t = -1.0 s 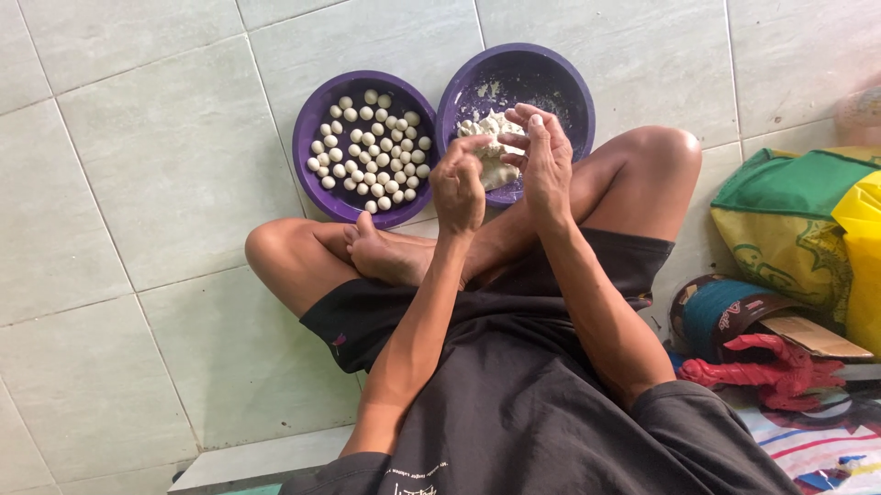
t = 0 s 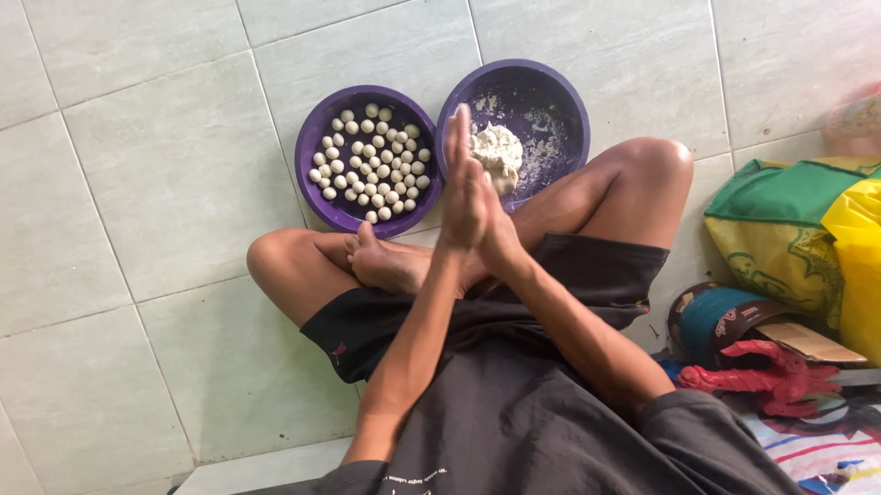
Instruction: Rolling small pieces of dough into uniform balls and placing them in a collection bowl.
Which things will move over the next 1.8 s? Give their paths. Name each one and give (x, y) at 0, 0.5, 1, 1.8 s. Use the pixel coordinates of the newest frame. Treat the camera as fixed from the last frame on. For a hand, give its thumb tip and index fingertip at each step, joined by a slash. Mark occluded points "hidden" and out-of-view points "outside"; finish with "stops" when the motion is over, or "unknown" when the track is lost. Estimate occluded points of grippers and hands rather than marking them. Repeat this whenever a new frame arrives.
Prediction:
left hand: (469, 162)/(465, 114) (466, 182)/(459, 128) (473, 196)/(464, 143) (432, 182)/(437, 122)
right hand: (479, 176)/(455, 143) (504, 176)/(484, 145) (509, 170)/(483, 141) (498, 164)/(469, 140)

